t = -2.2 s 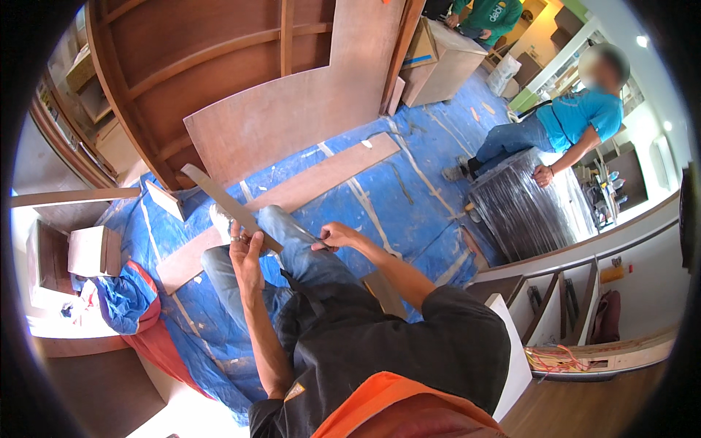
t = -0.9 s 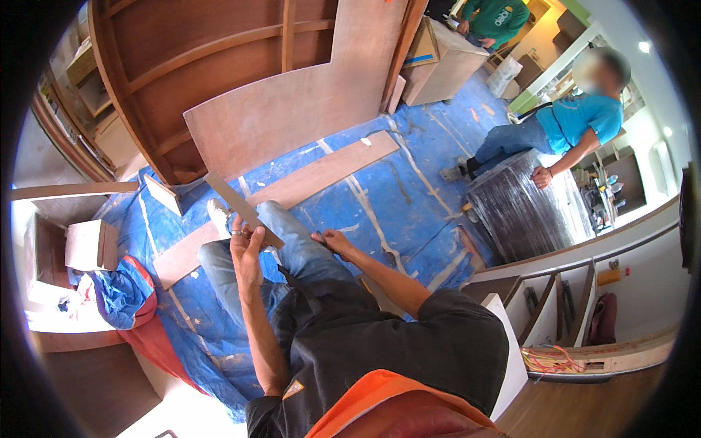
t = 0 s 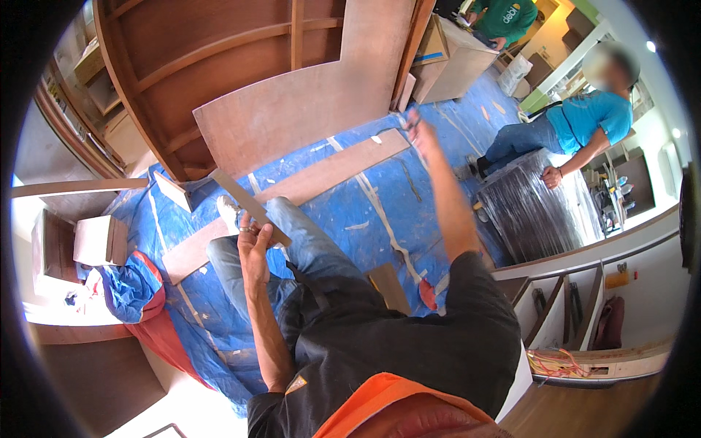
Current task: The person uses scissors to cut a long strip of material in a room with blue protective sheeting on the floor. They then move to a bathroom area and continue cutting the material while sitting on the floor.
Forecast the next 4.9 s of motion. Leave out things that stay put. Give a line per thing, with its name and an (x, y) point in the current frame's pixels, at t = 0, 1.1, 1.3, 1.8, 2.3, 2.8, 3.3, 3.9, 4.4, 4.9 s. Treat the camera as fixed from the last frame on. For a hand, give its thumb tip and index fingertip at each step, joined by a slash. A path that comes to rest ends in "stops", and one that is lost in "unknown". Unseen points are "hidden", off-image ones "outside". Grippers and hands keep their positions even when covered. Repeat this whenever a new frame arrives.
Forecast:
long brown laminate strip: (251, 206) (262, 205) (258, 206) (261, 209) (263, 208) (263, 204) (263, 202) (255, 204) (241, 187) (244, 187)
black-handled scissors: (410, 128) (322, 223) (319, 222) (322, 217) (323, 216) (324, 217) (326, 220) (330, 221) (313, 198) (295, 207)
left hand: (268, 225)/(256, 207) (277, 227)/(266, 207) (275, 228)/(264, 209) (277, 229)/(267, 210) (279, 227)/(269, 209) (280, 223)/(269, 204) (279, 223)/(269, 204) (272, 223)/(261, 203) (266, 218)/(253, 196) (262, 214)/(250, 191)
right hand: (410, 112)/(409, 122) (311, 222)/(317, 228) (311, 222)/(318, 229) (313, 222)/(322, 223) (315, 222)/(323, 222) (315, 222)/(324, 222) (318, 221)/(327, 224) (321, 222)/(330, 224) (307, 205)/(312, 206) (291, 222)/(293, 215)

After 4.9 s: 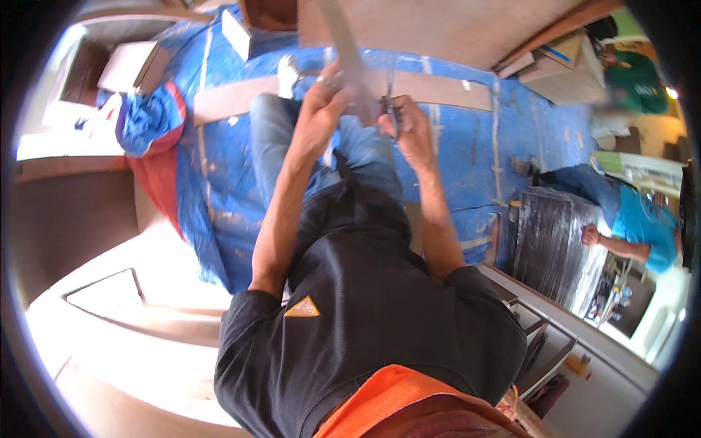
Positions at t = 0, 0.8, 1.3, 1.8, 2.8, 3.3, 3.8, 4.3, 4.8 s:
long brown laminate strip: (347, 53) (352, 69) (344, 54) (331, 45) (358, 60) (356, 63) (361, 65) (355, 65) (350, 61)
black-handled scissors: (389, 103) (379, 124) (380, 122) (367, 118) (387, 119) (383, 120) (384, 121) (383, 121) (395, 124)
left hand: (353, 91)/(349, 60) (359, 105)/(353, 67) (356, 100)/(352, 70) (348, 100)/(342, 68) (366, 102)/(359, 58) (364, 102)/(355, 58) (369, 106)/(362, 62) (366, 105)/(357, 62) (361, 99)/(351, 55)
right hand: (376, 116)/(380, 110) (369, 148)/(390, 131) (368, 144)/(395, 131) (356, 145)/(385, 132) (372, 144)/(405, 125) (370, 144)/(402, 133) (369, 146)/(403, 132) (367, 142)/(400, 134) (378, 146)/(397, 130)

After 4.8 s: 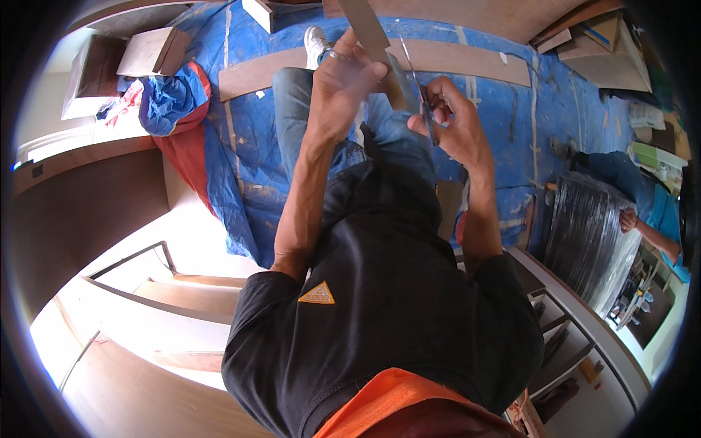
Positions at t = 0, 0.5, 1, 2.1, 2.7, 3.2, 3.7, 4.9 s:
long brown laminate strip: (368, 31) (329, 48) (301, 34) outside hidden hidden hidden hidden
black-handled scissors: (423, 99) (459, 132) hidden outside hidden hidden hidden hidden
yellow pencil: (437, 204) (437, 204) hidden (403, 5) hidden hidden hidden hidden
left hand: (383, 71)/(368, 24) (332, 68)/(324, 39) (320, 56)/(308, 38) outside unknown
right hand: (405, 123)/(426, 105) (450, 141)/(454, 137) (425, 200)/(437, 192) (404, 3)/outside unknown

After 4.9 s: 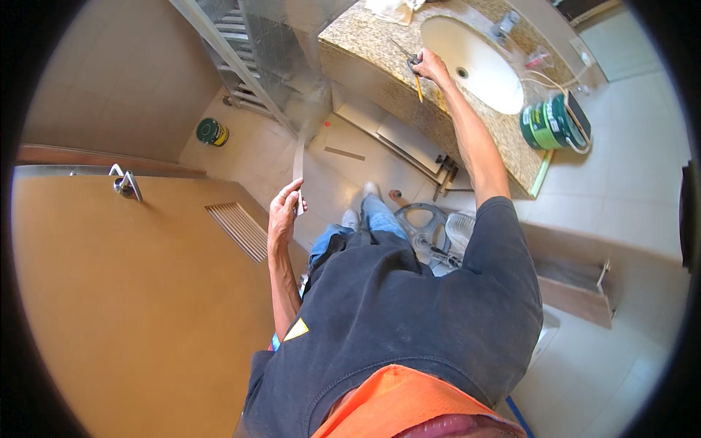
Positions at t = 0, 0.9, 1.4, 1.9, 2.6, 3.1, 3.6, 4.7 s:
long brown laminate strip: (299, 170) (322, 111) (287, 132) (288, 129) (278, 131) (290, 128) (287, 129) (336, 132)
black-handled scissors: (412, 58) (398, 37) stops
yellow pencil: (418, 87) (411, 75) (417, 66) outside hidden hidden hidden hidden
left hand: (297, 193)/(301, 181) (324, 127)/(330, 120) (292, 138)/(301, 130) (297, 141)/(308, 133) (282, 141)/(291, 131) (294, 138)/(305, 130) (289, 139)/(299, 131) (336, 134)/(345, 132)
right hand: (407, 64)/(418, 59) (405, 50)/(415, 47) (420, 75)/(429, 77) outside unknown

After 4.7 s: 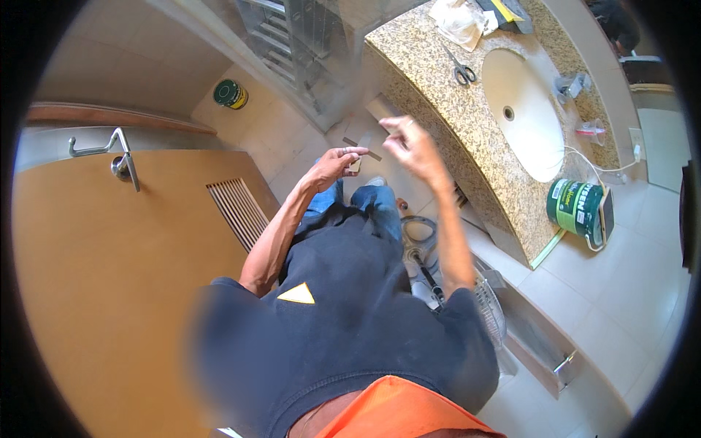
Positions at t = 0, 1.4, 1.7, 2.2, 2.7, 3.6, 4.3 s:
long brown laminate strip: (359, 153) (375, 76) (364, 102) (373, 87) (360, 106) (365, 101) (366, 102)
left hand: (359, 156)/(368, 155) (371, 80)/(370, 74) (372, 77)/(372, 70) stops
right hand: (386, 144)/(386, 121) (375, 83)/(375, 81) (379, 78)/(380, 75) stops

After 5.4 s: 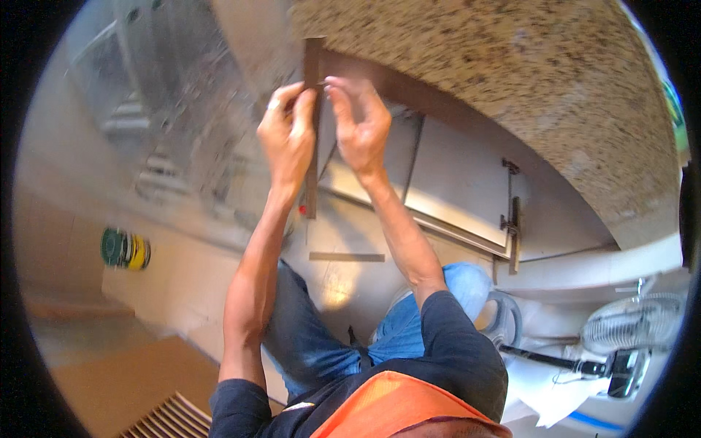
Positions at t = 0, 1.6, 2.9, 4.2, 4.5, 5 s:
long brown laminate strip: (313, 126) (439, 226) (463, 212) (458, 220) (459, 220) (465, 216)
left hand: (304, 98)/(306, 94) (477, 205)/(473, 205) (464, 222)/(461, 225) (462, 231)/(455, 232) stops

